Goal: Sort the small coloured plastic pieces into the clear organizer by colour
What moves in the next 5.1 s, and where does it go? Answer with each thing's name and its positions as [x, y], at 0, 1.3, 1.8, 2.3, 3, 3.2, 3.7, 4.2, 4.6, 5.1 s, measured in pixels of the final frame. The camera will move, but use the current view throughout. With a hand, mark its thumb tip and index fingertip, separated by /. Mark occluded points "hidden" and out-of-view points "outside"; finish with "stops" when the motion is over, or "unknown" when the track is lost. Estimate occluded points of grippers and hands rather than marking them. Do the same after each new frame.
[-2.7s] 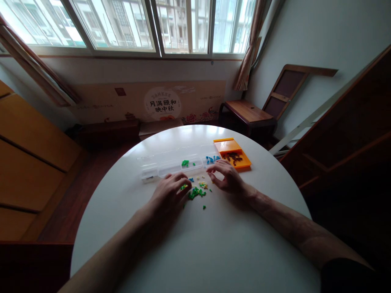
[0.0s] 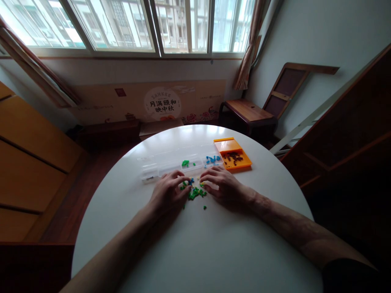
small blue plastic piece: [190, 183] [196, 185] [199, 189] [216, 161] hidden hidden hidden hidden hidden hidden
small blue plastic piece: hidden hidden hidden hidden hidden hidden [191, 183] [195, 184] [199, 187] [211, 165]
left hand: [189, 187]/[191, 182] [194, 187]/[194, 187] [198, 192]/[197, 191] [188, 184]/[188, 181] [190, 186]/[189, 187] [189, 186]/[189, 187] [191, 186]/[190, 187] [193, 184]/[193, 185] [196, 187]/[196, 188] [187, 184]/[188, 181]
right hand: [203, 186]/[201, 186] [202, 190]/[201, 185] [202, 189]/[200, 189] [216, 160]/[218, 162] [212, 168]/[213, 171] [212, 169]/[212, 172] [209, 175]/[208, 178] [201, 191]/[202, 188] [200, 190]/[201, 188] [213, 166]/[212, 167]

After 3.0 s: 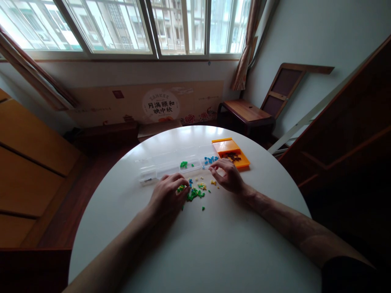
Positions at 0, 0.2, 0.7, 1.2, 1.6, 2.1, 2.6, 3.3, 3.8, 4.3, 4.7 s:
small blue plastic piece: hidden hidden [189, 184] [193, 185] [198, 188] [209, 166] hidden hidden hidden hidden hidden
left hand: [189, 187]/[188, 188] [188, 187]/[188, 189] [189, 187]/[188, 188] [191, 185]/[192, 187] [194, 188]/[195, 189] [185, 185]/[186, 182] [187, 184]/[188, 184] [197, 190]/[198, 191] [190, 186]/[191, 187] [188, 187]/[190, 185] [189, 187]/[189, 188]
right hand: [211, 168]/[211, 171] [210, 170]/[210, 173] [207, 175]/[207, 178] [199, 192]/[200, 189] [199, 191]/[200, 189] [211, 167]/[210, 168] [211, 169]/[209, 168] [201, 192]/[199, 191] [208, 188]/[204, 188] [207, 186]/[208, 189] [209, 171]/[210, 174]

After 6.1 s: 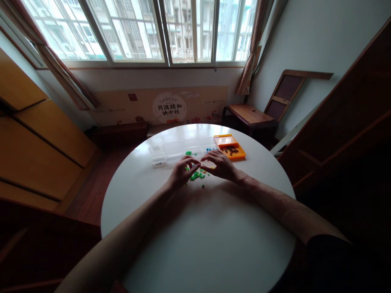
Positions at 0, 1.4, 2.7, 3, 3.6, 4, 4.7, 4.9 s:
small blue plastic piece: hidden [193, 164] [193, 164] [193, 165] [197, 161] [200, 162] [211, 150] hidden
left hand: [201, 164]/[200, 165] [191, 163]/[191, 165] [191, 165]/[192, 164] [192, 165]/[193, 165] [195, 162]/[196, 163] [196, 163]/[197, 164] [192, 163]/[192, 165] [191, 163]/[192, 163]
right hand: [201, 167]/[202, 163] [214, 149]/[212, 149] [212, 147]/[212, 147] [213, 150]/[211, 148] [200, 167]/[201, 164] [202, 163]/[202, 163] [211, 152]/[210, 150] [209, 154]/[207, 153]

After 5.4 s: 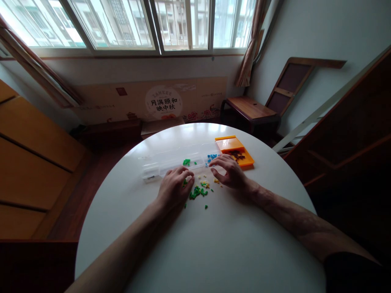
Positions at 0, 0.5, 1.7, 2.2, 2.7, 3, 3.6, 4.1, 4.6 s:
left hand: [193, 178]/[193, 177] [193, 179]/[193, 180] [201, 184]/[198, 184] [192, 181]/[193, 183] [195, 189]/[194, 191] [194, 187]/[194, 190] [193, 178]/[193, 180] [201, 186]/[199, 185] [183, 179]/[183, 180]
right hand: [212, 169]/[210, 169] [212, 171]/[209, 171] [205, 183]/[204, 184] [219, 157]/[220, 156] [217, 162]/[216, 162] [216, 163]/[215, 163] [211, 172]/[208, 170] [204, 185]/[203, 184] [219, 159]/[217, 159]

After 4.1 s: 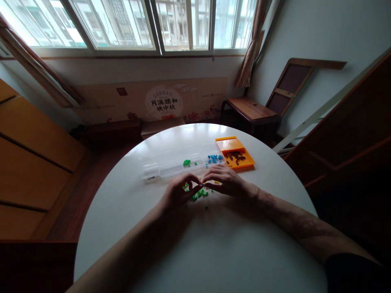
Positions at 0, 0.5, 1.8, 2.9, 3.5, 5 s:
small green plastic piece: hidden [186, 185] [187, 183] [191, 164] hidden hidden
left hand: [201, 187]/[199, 186] [183, 180]/[183, 181] [186, 184]/[184, 184] [190, 167]/[191, 166] [185, 176]/[186, 176] [180, 186]/[182, 185]
right hand: [204, 186]/[204, 185] [219, 159]/[218, 160] [218, 165]/[215, 165] [215, 167]/[215, 168] [216, 168]/[214, 169] [208, 188]/[209, 189]

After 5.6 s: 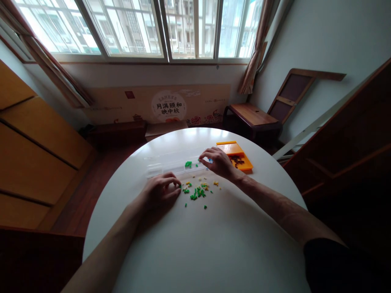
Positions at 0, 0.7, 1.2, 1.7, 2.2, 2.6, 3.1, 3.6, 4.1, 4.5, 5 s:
small green plastic piece: hidden [183, 184] [185, 184] [191, 160] hidden hidden hidden hidden hidden hidden hidden
small green plastic piece: hidden hidden hidden hidden hidden [185, 184] [187, 185] [193, 159] hidden hidden hidden
left hand: [179, 189]/[181, 188] [181, 187]/[181, 186] [182, 185]/[183, 187] [189, 162]/[188, 159] [183, 184]/[182, 184] [183, 185]/[182, 186] [187, 186]/[186, 187] [193, 158]/[192, 159] [197, 184]/[198, 184] [198, 190]/[199, 190] [200, 186]/[200, 186]
right hand: [200, 160]/[200, 161] [215, 171]/[213, 172] [214, 172]/[212, 174] [214, 175]/[211, 176] [213, 176]/[211, 178] [207, 193]/[203, 192] [206, 192]/[205, 192] [207, 189]/[207, 191] [208, 190]/[206, 190] [206, 193]/[205, 192] [205, 187]/[206, 184]

